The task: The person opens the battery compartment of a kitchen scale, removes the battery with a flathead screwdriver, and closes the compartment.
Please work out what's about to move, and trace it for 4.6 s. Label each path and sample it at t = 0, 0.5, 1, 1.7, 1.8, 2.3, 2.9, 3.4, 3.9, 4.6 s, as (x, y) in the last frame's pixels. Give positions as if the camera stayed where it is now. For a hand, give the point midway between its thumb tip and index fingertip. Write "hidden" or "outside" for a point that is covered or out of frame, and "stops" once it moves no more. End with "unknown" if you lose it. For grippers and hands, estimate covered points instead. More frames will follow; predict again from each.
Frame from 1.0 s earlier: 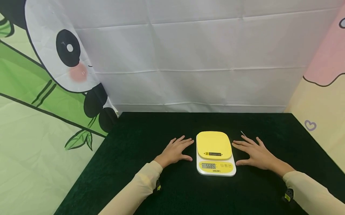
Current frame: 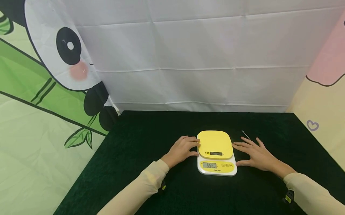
yellow and white kitchen scale: (216, 153) (216, 153) (216, 153) (216, 154) (216, 154) (216, 150) (216, 148) (216, 145) (218, 143) (219, 141)
left hand: (195, 150) (197, 152) (198, 155) (196, 154) (196, 153) (196, 149) (190, 144) (192, 144) (193, 141) (193, 140)

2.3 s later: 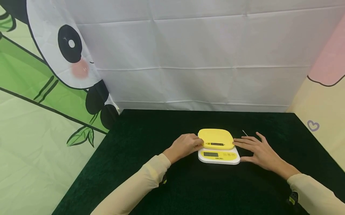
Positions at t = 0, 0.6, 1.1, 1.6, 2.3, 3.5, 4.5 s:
yellow and white kitchen scale: (218, 146) (218, 144) (218, 141) (220, 139) (221, 137) (220, 135) (218, 130)
left hand: (198, 145) (193, 141) (194, 141) (195, 137) (195, 136) (194, 132) (194, 128)
right hand: (230, 151) (230, 147) (231, 144) (233, 141) (235, 137) (235, 132) (232, 129)

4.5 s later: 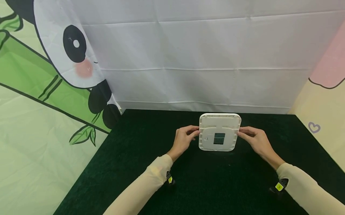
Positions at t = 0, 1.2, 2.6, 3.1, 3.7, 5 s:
yellow and white kitchen scale: (219, 132) (218, 135) (218, 151) stops
white battery cover: (208, 137) (209, 140) (209, 152) (209, 154) stops
left hand: (195, 129) (195, 129) (195, 144) (195, 146) (195, 130) (194, 131)
right hand: (233, 131) (232, 131) (228, 147) (228, 149) (228, 154) (227, 161)

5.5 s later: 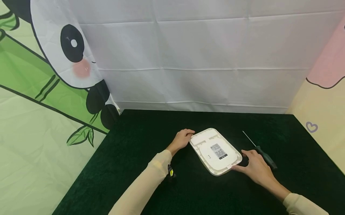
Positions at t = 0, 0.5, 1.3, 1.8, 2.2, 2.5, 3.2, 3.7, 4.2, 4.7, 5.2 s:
white battery cover: (211, 156) (213, 156) (214, 156) (216, 157) (217, 156) (218, 155) (220, 154) stops
left hand: (188, 133) (186, 137) (183, 141) (183, 143) (183, 144) (183, 145) (185, 146) (193, 146) stops
right hand: (231, 159) (232, 158) (231, 156) (229, 157) (229, 156) (230, 155) (230, 154) (216, 150) stops

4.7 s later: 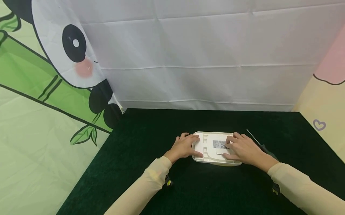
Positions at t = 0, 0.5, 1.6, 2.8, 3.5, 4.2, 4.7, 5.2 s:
white battery cover: (222, 152) (222, 151) (220, 154) (249, 155) (249, 157) stops
screwdriver with dark green handle: (264, 148) (264, 148) (264, 148) (264, 148) (264, 148) (262, 156) stops
right hand: (219, 150) (219, 151) (218, 158) (248, 156) (247, 159) (260, 154) stops

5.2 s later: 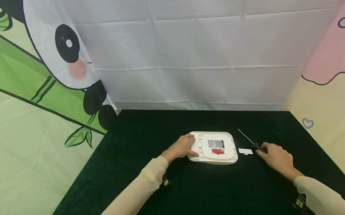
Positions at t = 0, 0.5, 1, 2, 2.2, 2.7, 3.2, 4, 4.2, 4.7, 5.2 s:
screwdriver with dark green handle: (257, 147) (257, 142) (257, 140) (245, 138) (243, 136) (241, 135) (239, 134) (248, 141) (250, 145) (251, 149) (252, 149)
right hand: (253, 149) (254, 142) (252, 138) (242, 134) (242, 134) (243, 135) (242, 135) (249, 142) (251, 146) (251, 150) (252, 151)

